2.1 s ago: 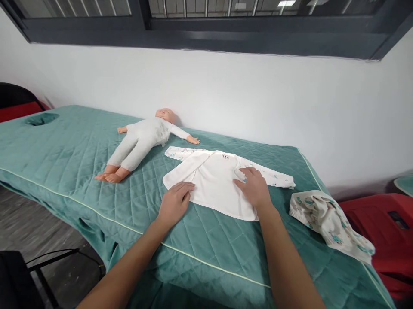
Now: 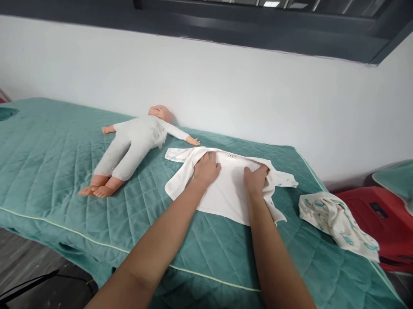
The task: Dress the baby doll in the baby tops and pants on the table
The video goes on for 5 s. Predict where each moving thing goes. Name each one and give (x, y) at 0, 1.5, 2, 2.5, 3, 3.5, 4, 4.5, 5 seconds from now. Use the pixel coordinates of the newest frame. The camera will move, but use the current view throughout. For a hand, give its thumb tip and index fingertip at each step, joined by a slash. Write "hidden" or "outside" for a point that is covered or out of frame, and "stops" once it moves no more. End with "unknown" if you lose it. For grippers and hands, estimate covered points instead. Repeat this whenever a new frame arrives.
baby doll: (139, 137) (139, 137) (144, 133) (183, 139) (238, 166) (239, 171) (240, 174) (248, 181) (249, 180)
white printed baby top: (227, 184) (230, 183) (230, 183) (230, 183) (230, 183) (206, 190) stops
left hand: (218, 163)/(214, 153) (141, 144)/(135, 132) (125, 129)/(133, 140) (165, 133)/(179, 140) (230, 164)/(233, 164) (206, 166)/(208, 165) (205, 164)/(202, 159) (195, 157)/(195, 158) (191, 150)/(193, 155)
right hand: (248, 167)/(260, 162) (176, 160)/(186, 143) (155, 110)/(169, 112) (183, 108)/(191, 115) (239, 135)/(245, 140) (207, 144)/(206, 131) (208, 152)/(209, 145) (208, 155)/(214, 156) (209, 157)/(215, 157)

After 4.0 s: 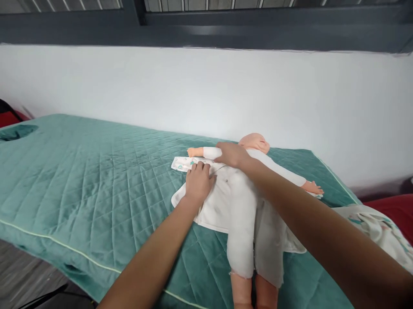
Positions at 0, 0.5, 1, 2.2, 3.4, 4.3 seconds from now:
baby doll: (252, 185) (263, 193) (263, 191) (261, 189) hidden (236, 183)
white printed baby top: (216, 197) (219, 201) (215, 200) (216, 200) (216, 202) (267, 215)
left hand: (213, 174)/(209, 168) (202, 166)/(202, 167) (197, 160)/(200, 165) (204, 163)/(205, 162) (232, 159)/(231, 164) (247, 160)/(245, 160)
right hand: (216, 160)/(216, 153) (216, 165)/(222, 165) (217, 166)/(224, 166) (216, 165)/(220, 160) unknown

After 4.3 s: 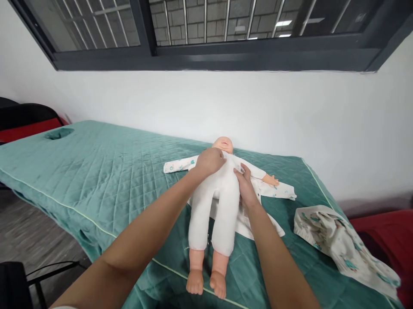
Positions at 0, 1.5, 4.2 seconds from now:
baby doll: (218, 180) (214, 183) (213, 191)
white printed baby top: (242, 210) (243, 208) (222, 177)
left hand: (224, 160)/(225, 161) (263, 170)/(266, 169) unknown
right hand: (235, 170)/(240, 162) (237, 175)/(232, 172) (236, 184)/(228, 163)

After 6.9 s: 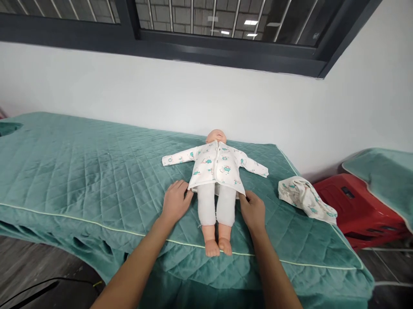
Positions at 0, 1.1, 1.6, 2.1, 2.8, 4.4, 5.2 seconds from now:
baby doll: (216, 179) (216, 179) (218, 172) (219, 168) stops
white printed baby top: (216, 167) (217, 165) (218, 162) (219, 157) (218, 158) (217, 157) (216, 155)
left hand: (190, 187)/(189, 194) (190, 169)/(192, 167) (203, 150)/(210, 151) (204, 147)/(207, 147) (173, 142)/(175, 142) (165, 144)/(162, 142) (198, 176)/(197, 175)

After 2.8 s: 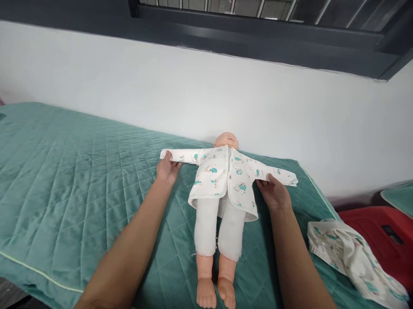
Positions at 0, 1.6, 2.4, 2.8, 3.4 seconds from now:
left hand: (170, 151)/(172, 151) (159, 153)/(156, 150) (196, 205)/(194, 204) (187, 208)/(187, 208) (203, 195)/(207, 188)

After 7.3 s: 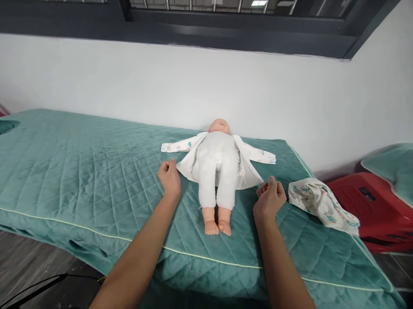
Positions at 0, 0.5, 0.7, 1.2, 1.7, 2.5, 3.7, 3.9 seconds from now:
white printed baby pants: (321, 203) (330, 205) (327, 202) (317, 238) hidden hidden hidden outside
right hand: (271, 175)/(271, 191) (291, 191)/(293, 187) (303, 205)/(303, 196) (300, 203)/(298, 204) unknown

